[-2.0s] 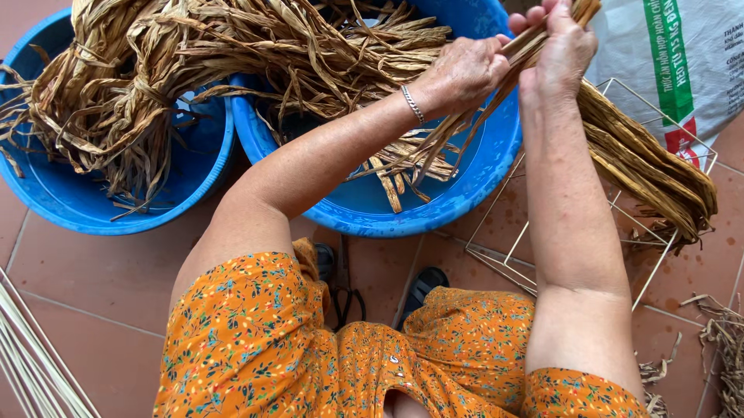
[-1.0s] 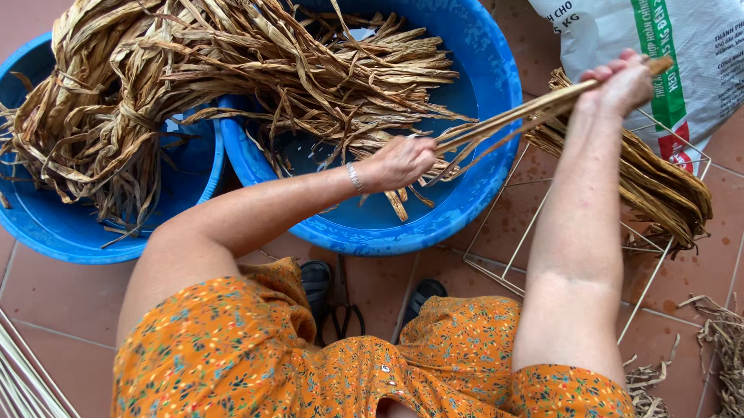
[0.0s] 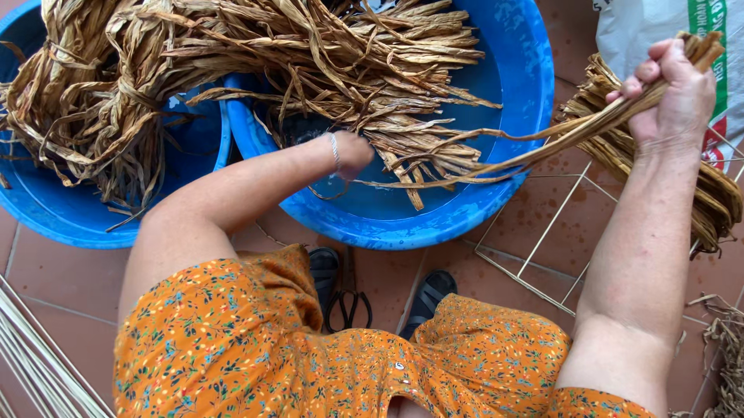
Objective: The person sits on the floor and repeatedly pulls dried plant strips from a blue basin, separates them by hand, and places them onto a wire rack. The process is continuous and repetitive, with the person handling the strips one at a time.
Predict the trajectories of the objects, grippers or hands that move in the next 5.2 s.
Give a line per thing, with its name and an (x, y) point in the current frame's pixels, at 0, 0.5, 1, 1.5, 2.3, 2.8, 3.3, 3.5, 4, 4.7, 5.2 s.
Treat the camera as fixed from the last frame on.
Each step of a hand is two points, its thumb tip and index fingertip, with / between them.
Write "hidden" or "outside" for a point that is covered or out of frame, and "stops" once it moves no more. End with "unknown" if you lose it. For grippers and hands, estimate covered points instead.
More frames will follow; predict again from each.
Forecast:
thick bundle of dried plant strips: (570, 137) (532, 143) (500, 118) (511, 82) (568, 112) (583, 129) (569, 128) (564, 134) (519, 131) (484, 89) (514, 104)
left hand: (347, 173)/(351, 166) (440, 132)/(436, 129) (505, 54)/(500, 63) (485, 61)/(485, 77) (399, 146)/(387, 149) (354, 170)/(354, 171) (440, 131)/(449, 123) (448, 124)/(448, 121) (490, 9)/(478, 8) (454, 12)/(461, 10) (497, 27)/(509, 15)
right hand: (674, 43)/(660, 54) (539, 75)/(538, 69) (516, 46)/(506, 41) outside outside (735, 47)/(716, 44) (630, 37)/(613, 50) (599, 51)/(585, 61) (509, 66)/(497, 79) (453, 90)/(457, 56) (514, 31)/(523, 29)

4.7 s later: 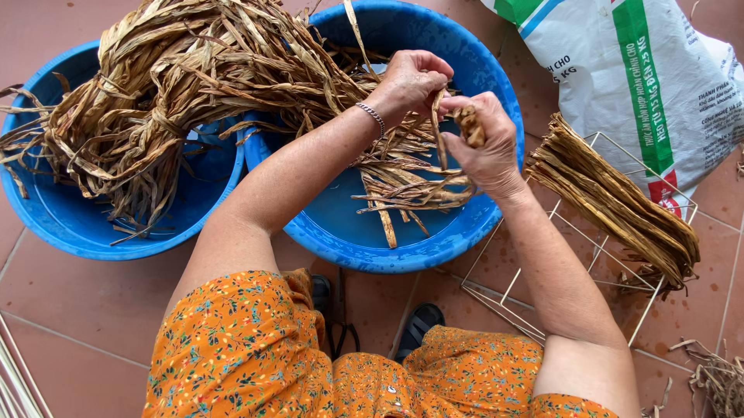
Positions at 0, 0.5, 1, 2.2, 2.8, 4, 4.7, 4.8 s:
thick bundle of dried plant strips: (470, 134) (495, 148) (490, 149) (533, 139) (535, 172) (510, 186) (495, 148) (503, 143)
left hand: (443, 76)/(449, 75) (479, 88)/(488, 80) (491, 94)/(497, 85) (461, 166)/(451, 177) (377, 201)/(375, 201) (483, 130)/(482, 142) (504, 121)/(496, 139) (496, 131)/(487, 151)
right hand: (444, 134)/(447, 107) (492, 91)/(499, 90) (501, 93)/(508, 79) (625, 89)/(620, 89) (666, 146)/(662, 146) (518, 123)/(510, 125) (545, 84)/(533, 86) (560, 83)/(547, 87)

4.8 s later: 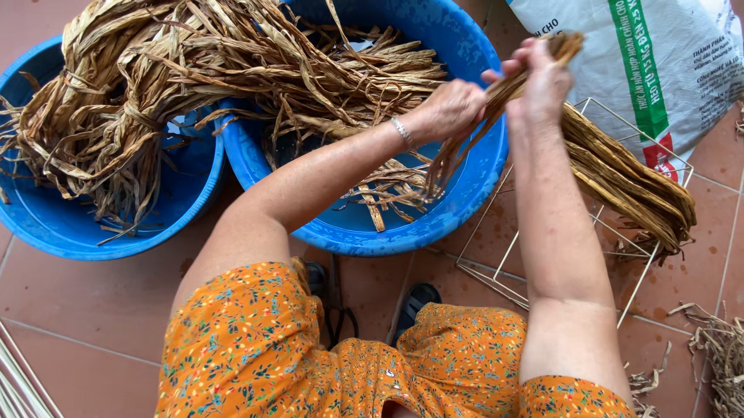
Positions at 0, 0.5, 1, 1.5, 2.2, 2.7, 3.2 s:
thick bundle of dried plant strips: (488, 110) (524, 124) (521, 139) (520, 167) (505, 166) (478, 137) (478, 108)
left hand: (481, 98)/(473, 120) (428, 158)/(419, 164) (371, 184)/(366, 188) (326, 181)/(329, 177) (395, 99)/(401, 103) (453, 112)/(452, 115) (505, 54)/(496, 67)
right hand: (544, 42)/(531, 47) (629, 69)/(628, 65) (657, 93)/(657, 89) (581, 85)/(571, 100) (504, 95)/(509, 97) (487, 61)/(485, 59) (505, 22)/(499, 24)

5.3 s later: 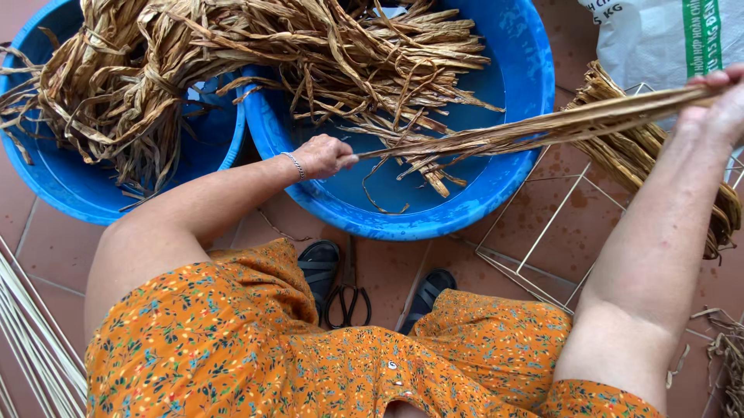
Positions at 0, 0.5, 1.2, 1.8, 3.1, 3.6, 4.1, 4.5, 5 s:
thick bundle of dried plant strips: (552, 128) (464, 140) (407, 149) (465, 82) (484, 68) (432, 46) (429, 42) (584, 85) (632, 205)
left hand: (359, 163)/(353, 162) (397, 206)/(426, 167) (371, 187)/(387, 164) (465, 131)/(448, 35) (519, 62)/(511, 49) unknown

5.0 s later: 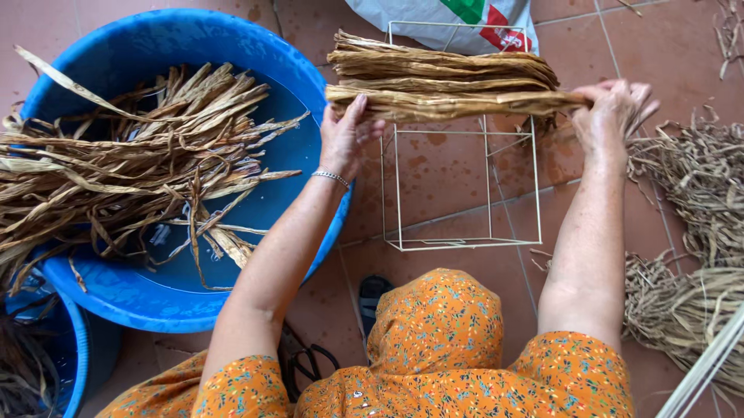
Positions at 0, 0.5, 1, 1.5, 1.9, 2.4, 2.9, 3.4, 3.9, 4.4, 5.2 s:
white wire rack: (462, 145) (462, 145) (463, 141) (501, 140) (490, 133) (405, 151) stops
stack of straightened plant strips: (442, 67) (442, 67) (450, 83) (501, 88) (495, 74) (450, 77) stops
thin bunch of dried plant strips: hidden hidden hidden hidden hidden (306, 220) (220, 64) (226, 37) (310, 88) (322, 103) (337, 150)
left hand: (360, 96)/(355, 97) (363, 120)/(349, 100) (359, 113)/(358, 107) (374, 123)/(365, 99) (259, 175)/(260, 171) (310, 214)/(306, 205) (224, 69)/(236, 75) (226, 57)/(243, 74) (283, 139)/(279, 151) (266, 181)/(265, 187) (220, 254)/(224, 250)
right hand: (573, 102)/(573, 99) (524, 133)/(531, 97) (537, 150)/(544, 149) (569, 163)/(576, 161) (541, 122)/(540, 114) (296, 146)/(297, 136) (221, 55)/(213, 57) outside outside outside outside/(395, 1)

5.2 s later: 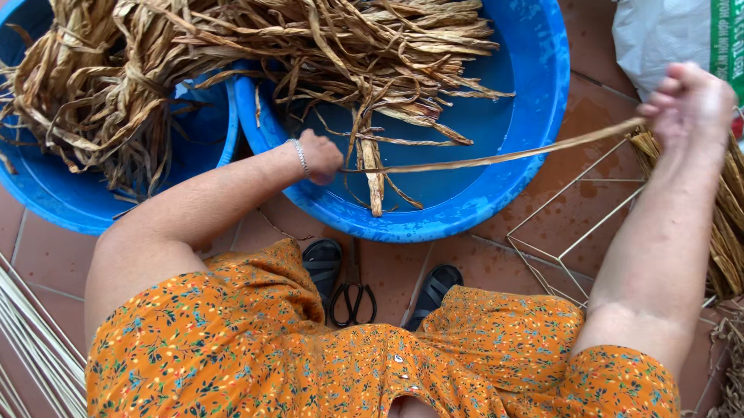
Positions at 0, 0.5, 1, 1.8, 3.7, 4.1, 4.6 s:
thin bunch of dried plant strips: (506, 158) (514, 155) (504, 103) (537, 76) (542, 120) (514, 122) (496, 94)
left hand: (332, 171)/(334, 168) (452, 153)/(459, 146) (506, 56)/(515, 48) (509, 89)/(502, 114) (379, 195)/(383, 194) (484, 37)/(484, 54) (540, 21)/(525, 33)
right hand: (682, 60)/(678, 65) (552, 57)/(554, 63) (539, 18)/(523, 16) outside (724, 11)/(710, 32) (532, 23)/(522, 27) (564, 0)/(556, 3)

